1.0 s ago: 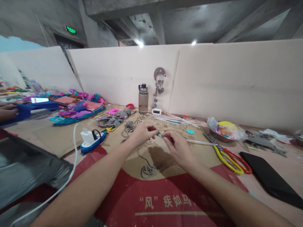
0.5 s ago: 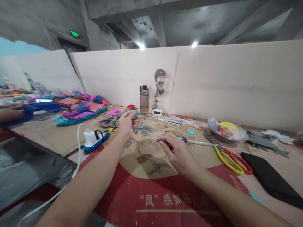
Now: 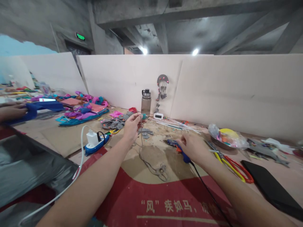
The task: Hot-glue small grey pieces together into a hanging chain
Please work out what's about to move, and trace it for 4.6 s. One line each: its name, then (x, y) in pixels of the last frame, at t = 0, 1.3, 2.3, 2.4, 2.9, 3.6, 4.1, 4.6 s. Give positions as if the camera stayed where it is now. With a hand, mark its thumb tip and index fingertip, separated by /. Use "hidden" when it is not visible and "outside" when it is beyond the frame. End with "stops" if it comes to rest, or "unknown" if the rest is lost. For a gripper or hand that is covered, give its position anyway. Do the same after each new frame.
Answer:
teal and grey star on grey twine: (144, 117) (156, 128) stops
blue hot glue gun: (178, 146) (174, 131) stops
left hand: (144, 116)/(142, 115) (156, 126)/(155, 127) stops
right hand: (177, 140)/(180, 143) (172, 139)/(170, 135) stops

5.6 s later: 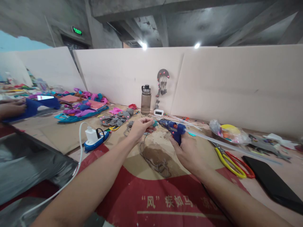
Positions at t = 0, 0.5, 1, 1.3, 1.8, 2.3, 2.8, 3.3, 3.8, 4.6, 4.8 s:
teal and grey star on grey twine: (155, 124) (154, 124) (156, 125) (159, 126) (161, 128) (165, 131) (169, 133) (167, 134) stops
blue hot glue gun: (175, 128) (175, 128) (181, 126) (180, 136) (181, 137) (188, 140) stops
left hand: (157, 122)/(154, 124) (156, 121)/(154, 123) (157, 122)/(156, 124) (158, 125)/(158, 126) (159, 127)/(161, 127) (163, 131)/(166, 131) (168, 132)/(169, 132) (168, 132)/(167, 134) stops
right hand: (172, 136)/(171, 130) (172, 136)/(171, 130) (176, 134)/(175, 133) (177, 139)/(180, 142) (183, 138)/(188, 143) (165, 135)/(171, 134) (170, 133)/(172, 135) (170, 134)/(170, 137) (170, 134)/(171, 138) (169, 134)/(172, 139) (169, 134)/(173, 135)

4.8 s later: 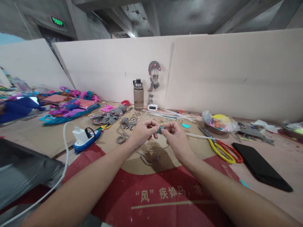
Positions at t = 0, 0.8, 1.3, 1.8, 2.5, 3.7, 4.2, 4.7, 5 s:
teal and grey star on grey twine: (160, 130) (160, 131) (159, 131) (160, 131) (160, 133) (160, 140) (160, 141) (161, 141) (163, 140)
left hand: (160, 128)/(160, 129) (161, 128)/(160, 130) (159, 127)/(158, 129) (159, 129)/(159, 131) (159, 132)/(159, 132) (160, 139)/(161, 140) (161, 139)/(161, 140) (163, 139)/(162, 140) (162, 138)/(165, 140)
right hand: (162, 128)/(165, 128) (162, 129)/(164, 132) (162, 129)/(162, 129) (163, 129)/(162, 131) (163, 132)/(162, 134) (164, 138)/(165, 142) (165, 139)/(166, 142) (165, 139)/(166, 142) (167, 139)/(168, 141)

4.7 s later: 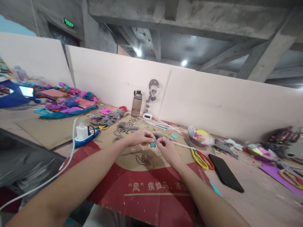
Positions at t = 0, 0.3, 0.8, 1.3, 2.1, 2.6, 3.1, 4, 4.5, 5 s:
left hand: (155, 142)/(155, 143) (155, 141)/(157, 143) (144, 130)/(143, 134) (145, 126)/(144, 132) (150, 131)/(150, 133) (144, 127)/(142, 131) (145, 123)/(143, 131) (145, 128)/(144, 128) stops

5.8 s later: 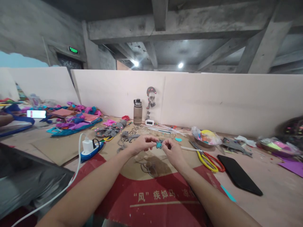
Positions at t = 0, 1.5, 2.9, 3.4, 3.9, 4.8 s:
teal and grey star on grey twine: (159, 145) (159, 146) (126, 122) (145, 130) (147, 131) (148, 132)
blue hot glue gun: (160, 142) (160, 142) (160, 142) (167, 146) (176, 131) (165, 133)
left hand: (157, 144)/(159, 142) (159, 149)/(160, 149) (124, 121)/(124, 122) (145, 128)/(144, 128) (146, 129)/(146, 130) (148, 130)/(147, 131)
right hand: (163, 144)/(164, 148) (161, 148)/(161, 150) (158, 161)/(158, 168) (169, 151)/(171, 153) (174, 137)/(173, 137) (164, 143)/(163, 136)

